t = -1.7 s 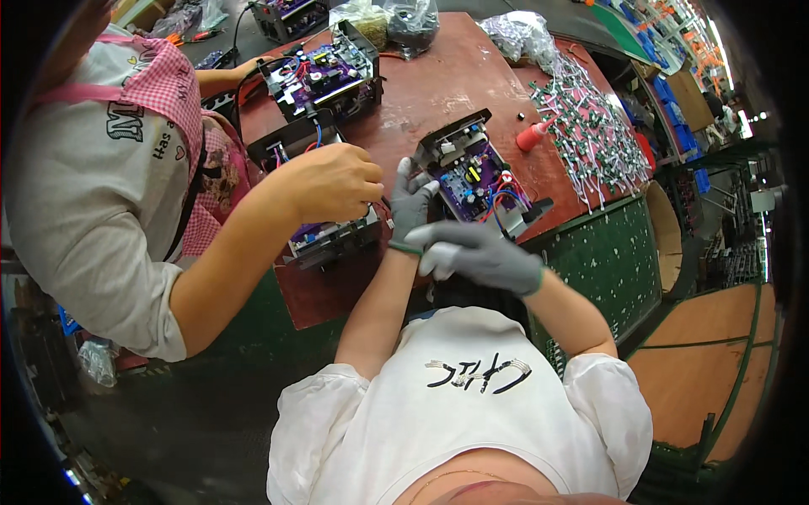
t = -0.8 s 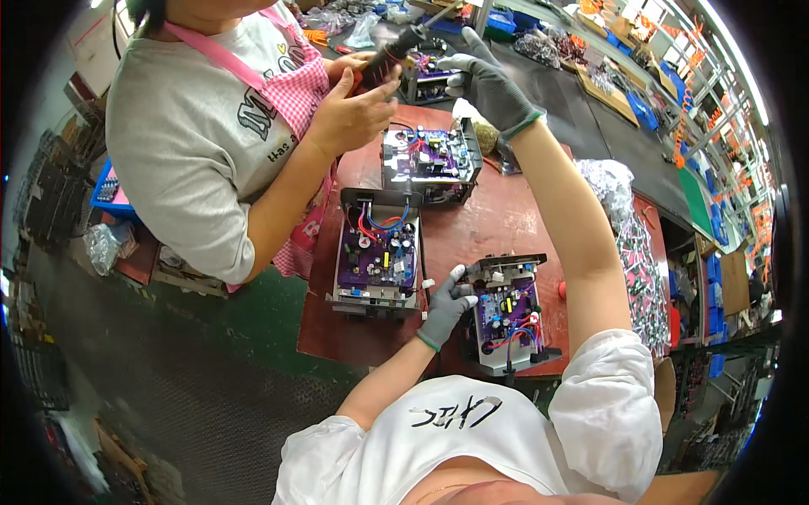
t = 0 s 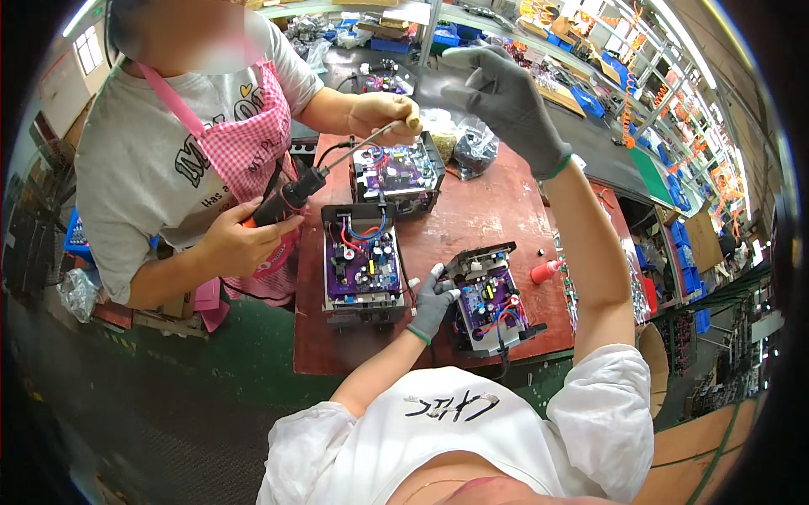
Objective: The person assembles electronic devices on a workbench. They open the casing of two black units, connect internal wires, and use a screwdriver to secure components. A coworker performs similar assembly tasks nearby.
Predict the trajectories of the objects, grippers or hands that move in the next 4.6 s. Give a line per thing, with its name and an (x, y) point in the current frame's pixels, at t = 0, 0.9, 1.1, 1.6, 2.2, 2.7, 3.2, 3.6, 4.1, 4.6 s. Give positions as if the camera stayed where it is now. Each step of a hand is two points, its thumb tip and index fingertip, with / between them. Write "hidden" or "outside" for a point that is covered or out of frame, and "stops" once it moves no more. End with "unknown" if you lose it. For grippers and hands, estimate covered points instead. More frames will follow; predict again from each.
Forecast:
open black unit with purple circuit board: (490, 300) (492, 295) (492, 296) (490, 295) (481, 293) (482, 295) (486, 296) (484, 294) (484, 289) (478, 289)
orange and black electric screwdriver: (278, 207) (278, 207) (278, 207) (278, 207) (278, 207) (363, 334) (386, 338) (388, 337) (375, 330) (384, 333)
left hand: (458, 292)/(444, 262) (456, 298)/(442, 272) (454, 295)/(442, 272) (454, 296)/(443, 273) (353, 328)/(396, 328) (354, 351)/(377, 335) (365, 349)/(404, 347) (370, 346)/(407, 340) (340, 340)/(391, 348) (370, 331)/(410, 337)
right hand: (444, 93)/(448, 67) (470, 331)/(464, 304) (469, 331)/(464, 304) (469, 330)/(463, 306) (433, 322)/(424, 293) (426, 299)/(416, 300) (423, 305)/(416, 308) (429, 306)/(421, 306) (414, 306)/(407, 292) (469, 286)/(466, 277)

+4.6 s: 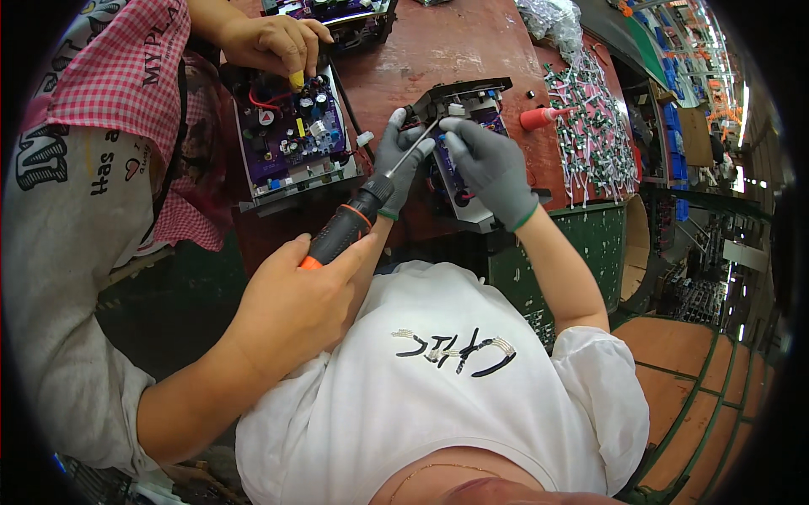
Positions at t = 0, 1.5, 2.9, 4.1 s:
left hand: (312, 238)/(375, 236) (388, 209)/(384, 168) (429, 133)/(419, 108) (420, 139)/(406, 131)
right hand: (453, 137)/(447, 125) (437, 156)/(456, 120) (441, 149)/(455, 129) (544, 167)/(537, 160)

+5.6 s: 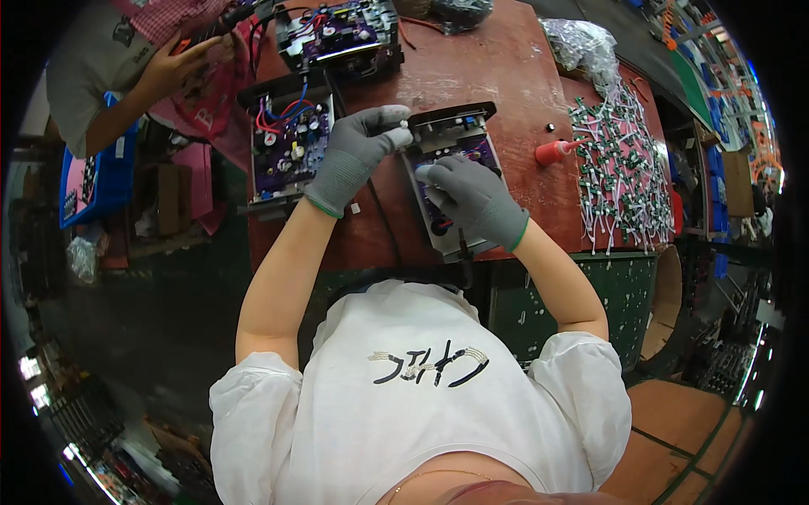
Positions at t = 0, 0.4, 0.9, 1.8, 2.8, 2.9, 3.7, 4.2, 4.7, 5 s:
left hand: (406, 134)/(406, 114) (378, 153)/(382, 149) (400, 149)/(400, 139) (420, 157)/(418, 146) (394, 145)/(393, 139) (382, 152)/(385, 148) (441, 136)/(444, 98) (443, 133)/(448, 93) stops
right hand: (433, 190)/(422, 175) (438, 181)/(430, 170) (442, 190)/(431, 174) (448, 120)/(443, 129) (455, 117)/(447, 117) (461, 114)/(452, 114) (469, 139)/(473, 140) (466, 136)/(473, 142) (471, 137)/(482, 142) (469, 143)/(478, 146)

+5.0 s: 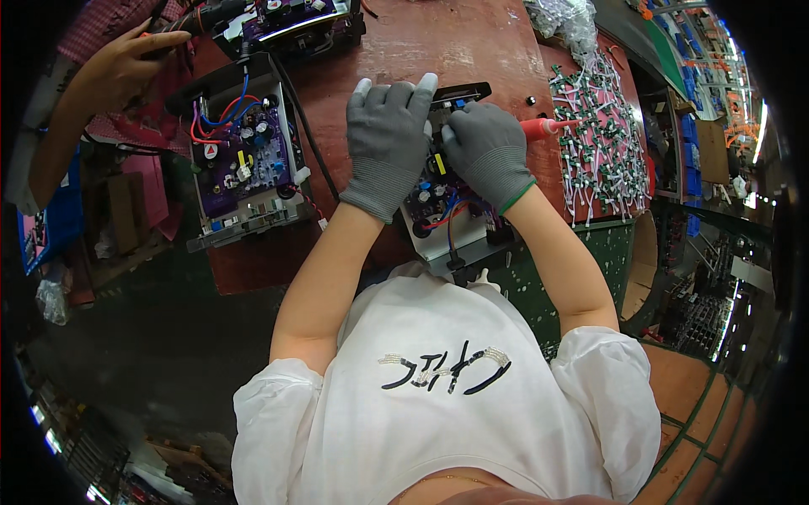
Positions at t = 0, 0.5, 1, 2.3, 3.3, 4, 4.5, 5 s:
left hand: (424, 120)/(430, 74) (430, 120)/(433, 76) (431, 121)/(436, 77) (428, 122)/(436, 79) (426, 117)/(430, 81) (423, 130)/(423, 88) (399, 121)/(383, 71) (370, 156)/(358, 143)
right hand: (449, 128)/(459, 130) (456, 129)/(463, 131) (460, 126)/(469, 134) (458, 132)/(465, 139) (457, 120)/(477, 83) (436, 121)/(448, 79) (467, 108)/(483, 54) (501, 154)/(499, 136)

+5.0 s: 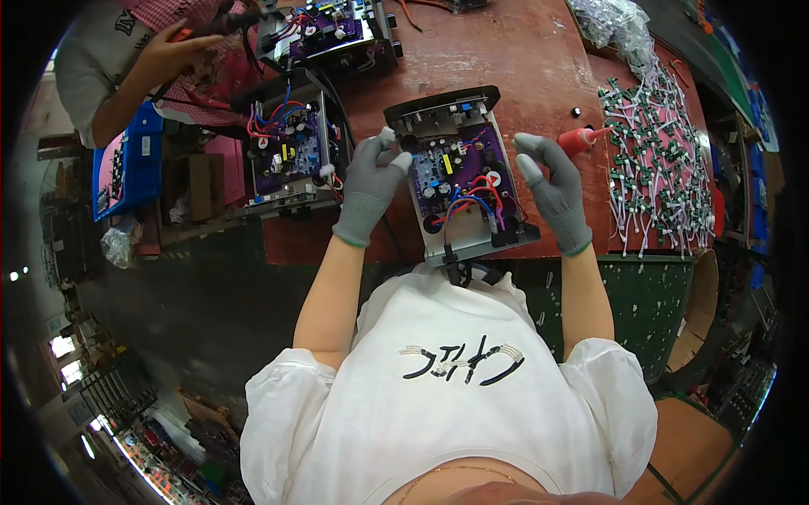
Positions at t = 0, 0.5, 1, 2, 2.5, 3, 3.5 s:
left hand: (400, 156)/(392, 145) (416, 146)/(402, 142) (417, 146)/(405, 139) (377, 131)/(378, 118) (375, 128)/(377, 117) (381, 119)/(383, 107) (404, 146)/(404, 125)
right hand: (520, 159)/(520, 141) (501, 162)/(496, 148) (498, 161)/(493, 148) (499, 160)/(494, 147) (421, 198)/(414, 190) (439, 86)/(441, 80) (472, 114)/(471, 114)

